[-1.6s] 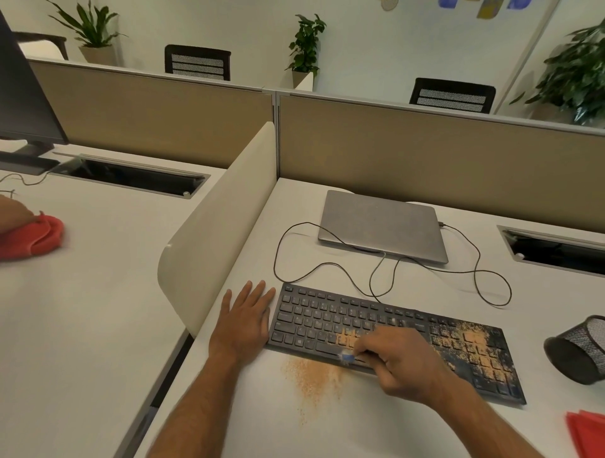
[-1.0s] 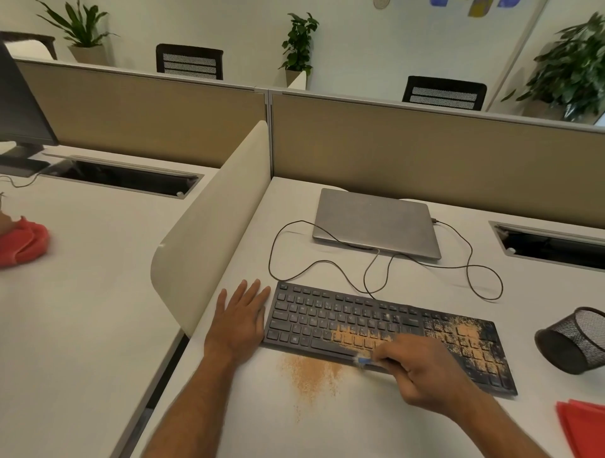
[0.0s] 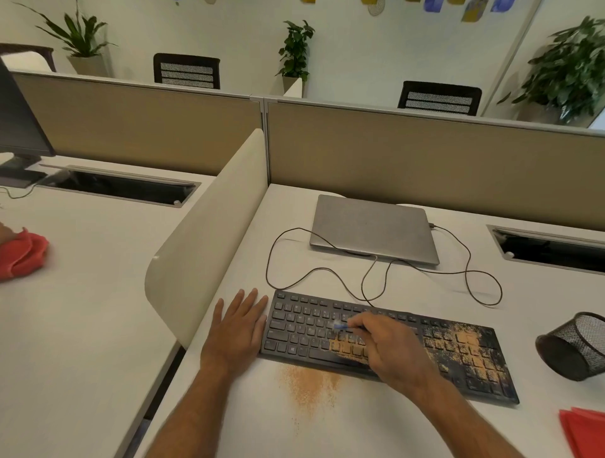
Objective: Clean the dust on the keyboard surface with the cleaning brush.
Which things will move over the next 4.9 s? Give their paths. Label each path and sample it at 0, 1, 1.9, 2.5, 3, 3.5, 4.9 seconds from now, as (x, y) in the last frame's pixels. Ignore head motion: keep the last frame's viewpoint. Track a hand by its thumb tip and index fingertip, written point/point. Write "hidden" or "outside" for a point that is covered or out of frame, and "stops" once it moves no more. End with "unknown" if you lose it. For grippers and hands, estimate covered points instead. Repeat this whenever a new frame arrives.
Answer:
small blue cleaning brush: (349, 327) (341, 342) (335, 346) (327, 347) (348, 350) (345, 329) (359, 340)
right hand: (356, 332)/(348, 327) (347, 339)/(341, 338) (341, 341)/(332, 340) (340, 349)/(330, 347) (353, 351)/(347, 347) (355, 343)/(346, 339) (358, 332)/(350, 327)

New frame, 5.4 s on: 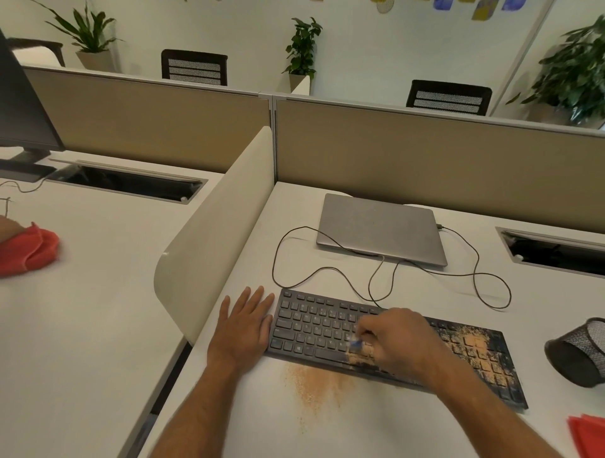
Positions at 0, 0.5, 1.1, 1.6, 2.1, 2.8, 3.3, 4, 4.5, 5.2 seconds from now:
small blue cleaning brush: (360, 343) (373, 343) (351, 330) (366, 338) (358, 339) (358, 344) (354, 349) (361, 338) (369, 337) (368, 354)
right hand: (361, 333)/(354, 329) (371, 334)/(365, 332) (359, 334)/(348, 329) (373, 336)/(364, 333) (365, 342)/(355, 341) (367, 347)/(357, 344) (366, 347)/(358, 345) (370, 343)/(360, 339) (378, 347)/(368, 343) (376, 352)/(366, 351)

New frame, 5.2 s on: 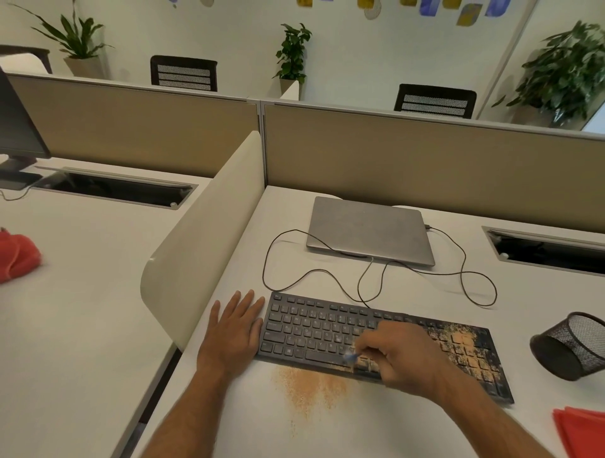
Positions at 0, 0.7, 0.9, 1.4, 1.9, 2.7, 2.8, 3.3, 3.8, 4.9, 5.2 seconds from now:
small blue cleaning brush: (356, 354) (357, 353) (375, 352) (364, 338) (362, 344) (366, 337) (362, 333) (363, 348) (358, 339) (367, 344) (366, 346)
right hand: (364, 352)/(355, 351) (368, 348)/(359, 345) (377, 347)/(367, 345) (375, 345)/(364, 340) (374, 343)/(362, 339) (371, 336)/(362, 334) (369, 342)/(358, 337) (368, 341)/(359, 338) (372, 351)/(362, 344) (386, 365)/(371, 355) (382, 362)/(368, 350)

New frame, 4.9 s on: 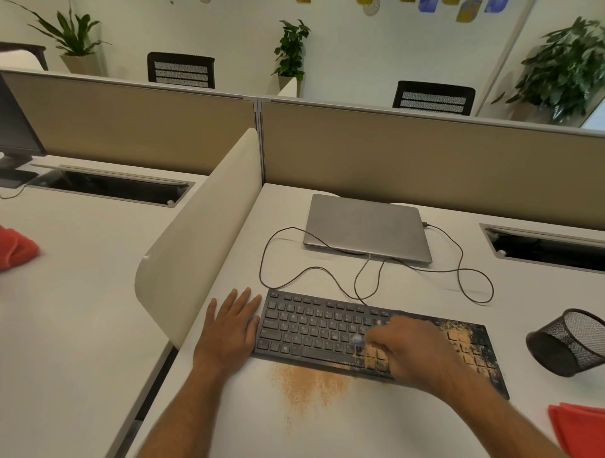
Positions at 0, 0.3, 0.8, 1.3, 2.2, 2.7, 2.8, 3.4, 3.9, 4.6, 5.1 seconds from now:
small blue cleaning brush: (363, 341) (362, 343) (363, 349) (363, 347) (375, 339) (373, 348) (371, 326) (364, 347) (343, 320) (335, 315) (313, 338)
right hand: (382, 363)/(367, 352) (378, 359)/(364, 347) (371, 354)/(363, 349) (373, 347)/(363, 346) (378, 335)/(369, 332) (371, 339)/(365, 341) (371, 326)/(363, 326) (363, 338)/(355, 338) (347, 324)/(337, 319) (338, 322)/(329, 316) (316, 344)/(306, 344)

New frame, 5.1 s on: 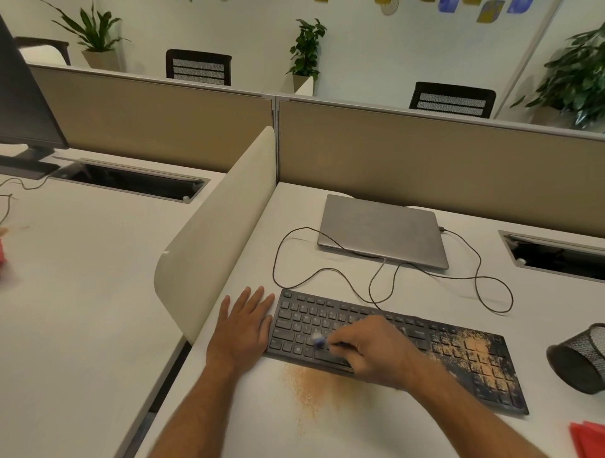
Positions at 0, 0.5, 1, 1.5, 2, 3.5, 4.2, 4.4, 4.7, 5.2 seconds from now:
small blue cleaning brush: (328, 341) (323, 341) (317, 330) (321, 346) (336, 345) (385, 342) (388, 346) (391, 333) (392, 333) (391, 344)
right hand: (331, 347)/(320, 346) (323, 336)/(314, 333) (319, 329)/(311, 330) (324, 334)/(315, 336) (336, 337)/(329, 342) (389, 342)/(383, 347) (390, 344)/(387, 351) (393, 336)/(388, 342) (394, 338)/(389, 345) (392, 344)/(387, 350)

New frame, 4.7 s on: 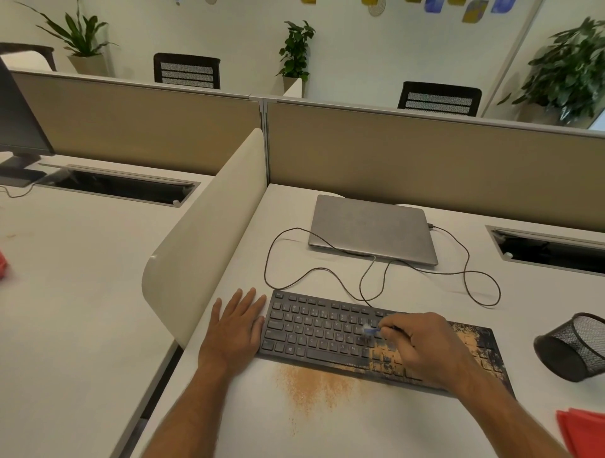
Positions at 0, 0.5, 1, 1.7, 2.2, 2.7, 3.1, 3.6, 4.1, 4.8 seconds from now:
small blue cleaning brush: (382, 330) (381, 341) (379, 346) (383, 358) (384, 367) (374, 355) (362, 375) (327, 364) (373, 381) (339, 373)
right hand: (383, 334)/(379, 342) (382, 340)/(377, 347) (382, 348)/(378, 351) (385, 359)/(378, 361) (387, 369)/(378, 368) (378, 367)/(369, 360) (363, 370)/(354, 371) (340, 385)/(326, 372) (401, 421)/(378, 397) (368, 404)/(346, 384)

